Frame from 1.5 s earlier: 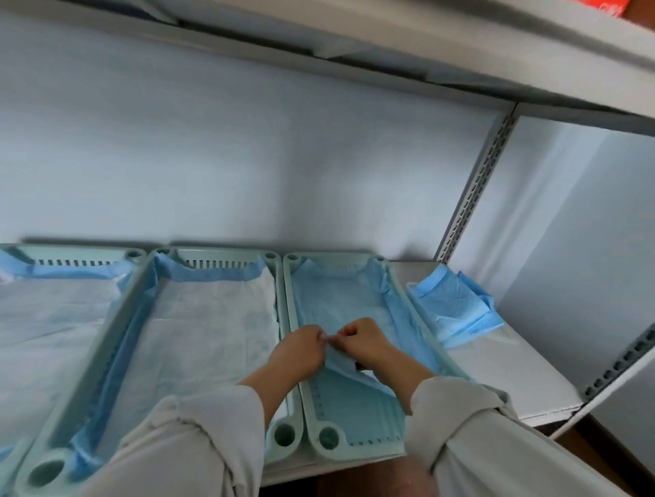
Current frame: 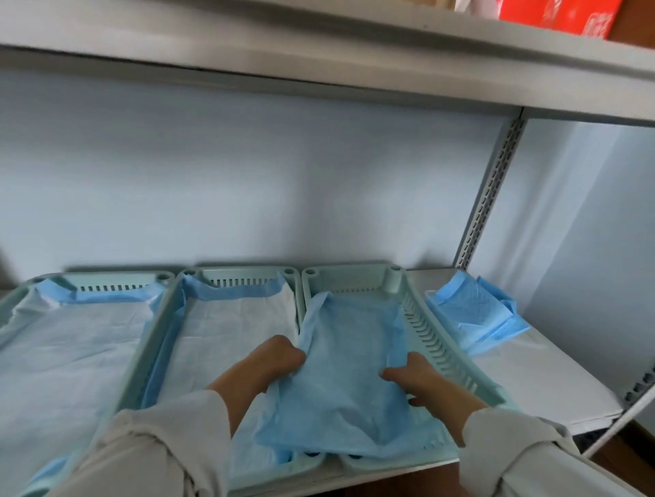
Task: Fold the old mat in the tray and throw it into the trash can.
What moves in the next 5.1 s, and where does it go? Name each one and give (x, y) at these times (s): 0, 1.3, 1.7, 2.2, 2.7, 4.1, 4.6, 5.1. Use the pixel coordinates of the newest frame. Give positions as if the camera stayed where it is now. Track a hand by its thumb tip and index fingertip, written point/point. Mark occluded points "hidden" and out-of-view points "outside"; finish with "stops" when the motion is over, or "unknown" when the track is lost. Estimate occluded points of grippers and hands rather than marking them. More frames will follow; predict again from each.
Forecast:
blue disposable mat: (346, 377) (334, 371) (312, 366) (317, 371) (332, 368) (310, 365) (310, 381) (304, 368)
left hand: (302, 357)/(294, 362) (279, 295)/(272, 306) (249, 283)/(242, 294) (253, 286)/(245, 296) (266, 287)/(260, 289) (234, 401)/(245, 392) (236, 395)/(240, 384) (278, 406)/(288, 396)
right hand: (379, 372)/(398, 362) (373, 295)/(379, 300) (380, 286)/(392, 298) (380, 300)/(384, 301) (391, 278)/(396, 286) (360, 376)/(375, 372) (387, 406)/(400, 378) (304, 414)/(313, 375)

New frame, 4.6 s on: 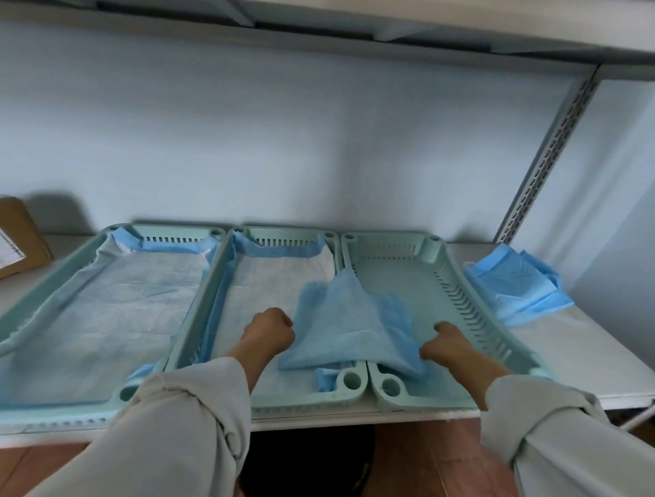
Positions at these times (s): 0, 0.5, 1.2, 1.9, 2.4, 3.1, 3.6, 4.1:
blue disposable mat: (351, 328) (347, 316) (339, 300) (343, 306) (326, 286) (328, 270) (327, 283) (330, 279)
left hand: (286, 332)/(288, 325) (322, 346)/(330, 339) (337, 319)/(336, 351) (314, 251)/(323, 251) (291, 230)/(308, 234) (301, 249)/(304, 248) (303, 246)/(322, 250) (310, 231)/(333, 241)
right hand: (422, 356)/(435, 334) (346, 353)/(354, 323) (355, 315)/(356, 309) (363, 254)/(380, 262) (361, 271)/(370, 278) (397, 298)/(394, 279) (352, 339)/(340, 329) (365, 254)/(353, 271)

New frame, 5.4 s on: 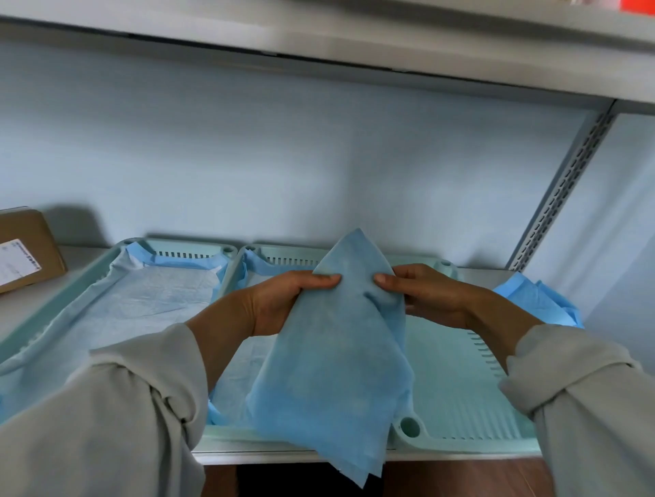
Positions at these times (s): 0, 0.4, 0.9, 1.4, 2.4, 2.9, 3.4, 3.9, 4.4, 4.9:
blue disposable mat: (340, 359) (350, 348) (358, 336) (370, 335) (402, 355) (399, 354) (405, 248) (383, 353) stops
left hand: (345, 282)/(358, 290) (330, 274)/(337, 284) (333, 267)/(340, 265) (325, 248)/(337, 262) (336, 305)/(337, 303) (331, 289)/(319, 280) (344, 244)/(343, 228) (333, 351)/(321, 344) (355, 325)/(353, 324) (344, 294)/(347, 295)
right hand: (374, 281)/(366, 292) (419, 277)/(408, 273) (434, 275)/(391, 293) (416, 280)/(411, 280) (421, 284)/(412, 296) (427, 298)/(430, 302) (451, 245)/(451, 246) (419, 359)/(433, 366) (395, 352)/(427, 317) (384, 328)/(378, 316)

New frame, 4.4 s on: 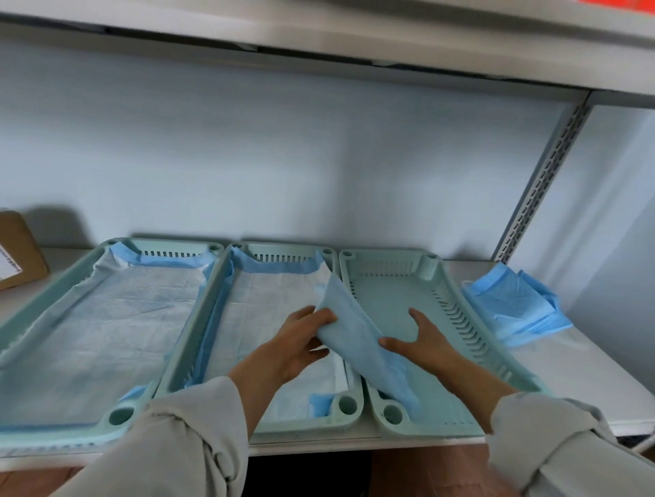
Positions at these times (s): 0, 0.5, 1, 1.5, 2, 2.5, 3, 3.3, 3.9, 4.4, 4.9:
blue disposable mat: (365, 345) (366, 345) (348, 343) (342, 340) (345, 339) (342, 389) (325, 493) outside outside outside outside
trash can with black bag: (309, 475) (309, 475) (309, 475) (309, 475) (309, 475) (309, 475) (309, 475) (305, 496) outside outside outside
left hand: (338, 316)/(337, 315) (325, 285)/(329, 287) (309, 306)/(314, 283) (311, 311)/(299, 307) (324, 287)/(319, 285) (312, 391)/(314, 361) (280, 469)/(272, 448) outside/(271, 483) outside outside outside
right hand: (378, 342)/(411, 307) (364, 316)/(360, 307) (359, 306)/(368, 297) (363, 309)/(363, 295) (341, 325)/(341, 310) (346, 366)/(351, 366) (326, 453)/(326, 464) (325, 479)/(320, 468) (313, 476)/(311, 466) (332, 465)/(326, 471) (323, 494)/(315, 487)

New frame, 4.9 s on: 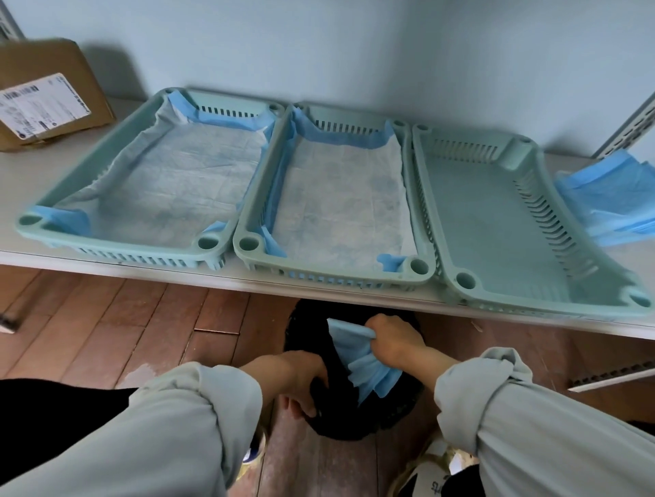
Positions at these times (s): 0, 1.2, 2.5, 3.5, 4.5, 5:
white mat with blue border: (338, 200) (338, 200) (351, 174) (342, 213) (347, 239) (348, 236)
trash can with black bag: (353, 377) (354, 342) stops
left hand: (310, 409)/(328, 388) (352, 264)/(357, 280) (321, 149)/(305, 151) (273, 240)/(292, 241) (330, 258)/(331, 234) (309, 192)/(291, 179)
right hand: (376, 340)/(368, 334) (366, 284)/(365, 295) (403, 173)/(403, 175) (387, 198)/(401, 234) (378, 208)/(380, 208) (388, 186)/(416, 178)

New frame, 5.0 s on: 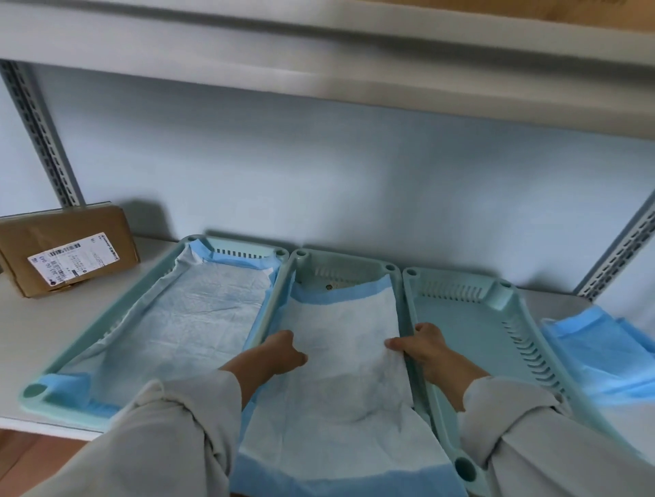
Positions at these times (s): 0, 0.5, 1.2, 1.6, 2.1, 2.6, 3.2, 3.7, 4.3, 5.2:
white mat with blue border: (346, 384) (380, 406) (375, 402) (373, 351) (419, 318) (398, 332) (392, 377) (415, 344) (385, 357) (341, 381)
left hand: (307, 352)/(291, 332) (327, 347)/(297, 341) (320, 317)/(305, 315) (316, 274)/(309, 275) (338, 262)/(340, 259) (317, 332)/(321, 326) (415, 419)/(403, 379) (365, 347)/(369, 335) (362, 336)/(370, 317) (308, 377)/(327, 347)
right hand: (382, 345)/(410, 332) (442, 315)/(442, 326) (438, 346)/(447, 349) (465, 266)/(473, 275) (498, 254)/(517, 268) (472, 359)/(481, 365) (460, 394)/(470, 399) (443, 359)/(440, 352) (410, 372)/(409, 372) (372, 388)/(370, 353)

